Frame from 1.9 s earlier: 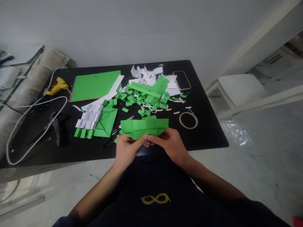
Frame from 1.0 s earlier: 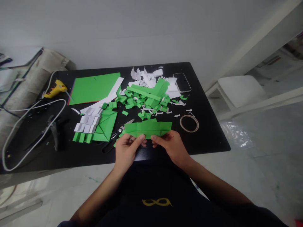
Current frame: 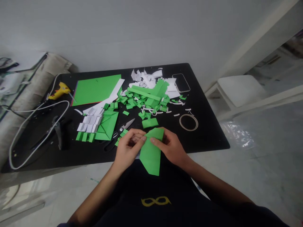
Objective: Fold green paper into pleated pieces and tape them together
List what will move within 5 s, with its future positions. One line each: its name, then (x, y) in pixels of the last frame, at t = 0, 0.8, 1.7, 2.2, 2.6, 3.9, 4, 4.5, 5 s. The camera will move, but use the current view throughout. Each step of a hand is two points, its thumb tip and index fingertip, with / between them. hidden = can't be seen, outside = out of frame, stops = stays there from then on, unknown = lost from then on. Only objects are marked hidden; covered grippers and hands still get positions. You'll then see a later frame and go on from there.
green paper sheet with folds: (151, 150) (150, 155) (154, 141) (151, 148) (153, 148) (151, 152) (151, 153) (150, 155) (149, 155)
left hand: (147, 137)/(146, 135) (144, 140)/(148, 140) (149, 145)/(146, 145) (148, 142)/(142, 135) (148, 139)/(148, 141) (146, 140)/(146, 144) (146, 140)/(146, 145) (146, 140)/(146, 143) (145, 138)/(145, 143)
right hand: (149, 140)/(151, 136) (151, 143)/(149, 141) (154, 140)/(153, 133) (150, 151)/(152, 133) (149, 146)/(151, 144) (149, 140)/(150, 139) (149, 140)/(150, 140) (148, 139)/(150, 140) (146, 143)/(150, 144)

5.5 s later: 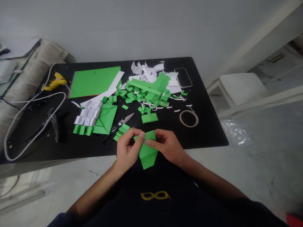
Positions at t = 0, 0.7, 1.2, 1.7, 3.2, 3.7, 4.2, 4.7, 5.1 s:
green paper sheet with folds: (148, 149) (152, 139) (151, 135) (150, 143) (145, 137) (148, 132) (149, 138) (151, 138) (149, 135)
left hand: (143, 133)/(144, 138) (141, 133)/(140, 138) (143, 133)/(140, 135) (148, 135)/(147, 133) (140, 128)/(139, 130) (146, 136)/(143, 134) (145, 136)/(144, 135) (141, 142)/(146, 144) (146, 136)/(145, 132)
right hand: (143, 144)/(148, 142) (149, 140)/(152, 131) (162, 122)/(154, 129) (152, 133)/(149, 135) (150, 144)/(152, 134) (150, 135)/(154, 128) (151, 137)/(153, 134) (159, 136)/(154, 137) (151, 139)/(153, 129)

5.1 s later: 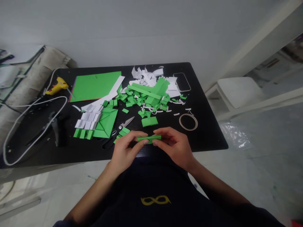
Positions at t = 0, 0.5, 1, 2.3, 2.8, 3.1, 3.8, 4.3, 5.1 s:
green paper sheet with folds: (149, 139) (149, 139) (150, 143) (153, 137) (153, 135) (153, 136) (152, 140) (152, 146) (150, 136)
left hand: (146, 140)/(146, 135) (148, 141)/(148, 138) (148, 141)/(149, 141) (146, 133)/(147, 132) (148, 139)/(151, 129) (146, 138)/(149, 132) (147, 145)/(144, 141) (145, 145)/(143, 142) (152, 148)/(147, 141)
right hand: (151, 142)/(153, 133) (151, 140)/(152, 138) (151, 140)/(150, 142) (154, 149)/(151, 129) (151, 146)/(152, 129) (150, 148)/(152, 131) (149, 153)/(150, 133) (152, 159)/(149, 139) (150, 145)/(149, 136)

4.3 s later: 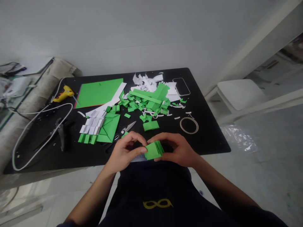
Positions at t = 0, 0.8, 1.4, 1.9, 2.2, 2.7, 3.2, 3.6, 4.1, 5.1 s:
green paper sheet with folds: (154, 150) (151, 140) (155, 145) (154, 145) (154, 146) (154, 146) (153, 146) (154, 146) (155, 145) (152, 147)
left hand: (147, 149)/(145, 146) (153, 152)/(149, 145) (145, 147)/(154, 145) (147, 154)/(157, 147) (151, 153)/(155, 147) (152, 153)/(155, 148) (153, 153)/(156, 141) (153, 153)/(155, 140) (154, 153)/(155, 140) (109, 147)/(107, 146)
right hand: (154, 162)/(150, 143) (152, 149)/(150, 140) (165, 146)/(154, 151) (157, 151)/(151, 149) (156, 150)/(152, 149) (156, 151)/(152, 150) (157, 152)/(152, 149) (158, 152)/(153, 149) (164, 158)/(157, 155) (186, 132)/(184, 116)

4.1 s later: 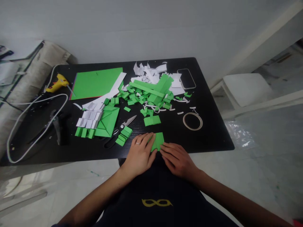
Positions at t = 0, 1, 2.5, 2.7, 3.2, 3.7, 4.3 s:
black-handled scissors: (120, 129) (120, 129) (123, 129) (127, 129) (130, 134) (132, 140) (129, 139)
thin roll of tape: (193, 121) (193, 123) (161, 129) (161, 131) (160, 135) (159, 138) (159, 138)
left hand: (155, 149)/(156, 136) (107, 141)/(106, 140) (127, 146)/(119, 150) (131, 148)/(118, 152) (122, 147)/(122, 142) (116, 149)/(120, 145) (117, 147)/(118, 142)
right hand: (164, 155)/(157, 152) (189, 128)/(188, 111) (160, 139)/(160, 117) (159, 140)/(159, 119) (159, 146)/(154, 121) (159, 149)/(152, 126) (157, 145)/(151, 126)

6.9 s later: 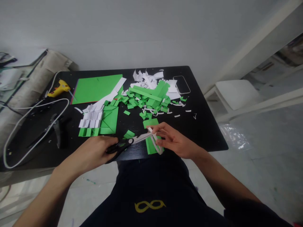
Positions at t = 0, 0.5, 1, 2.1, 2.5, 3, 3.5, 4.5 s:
folded green paper rectangle: (151, 123) (151, 123) (151, 123) (151, 123) (151, 124) (150, 122) (146, 133) (151, 138)
black-handled scissors: (128, 143) (114, 128) stops
thin roll of tape: (156, 141) (176, 131) stops
short white strip of tape: (150, 129) (170, 129) (156, 123) (141, 135) (133, 129) (128, 126) (129, 117) (135, 130)
left hand: (116, 149)/(112, 152) (109, 138)/(102, 141) (109, 138)/(105, 140) (139, 137)/(138, 144) (134, 135)/(133, 136) (132, 133)/(128, 132) (140, 132)/(130, 121) (132, 134)/(133, 136)
right hand: (156, 143)/(153, 134) (171, 133)/(167, 127) (168, 129)/(156, 123) (155, 128)/(153, 125) (156, 130)/(153, 125) (154, 129)/(153, 124) (154, 132)/(150, 132) (147, 138)/(148, 136)

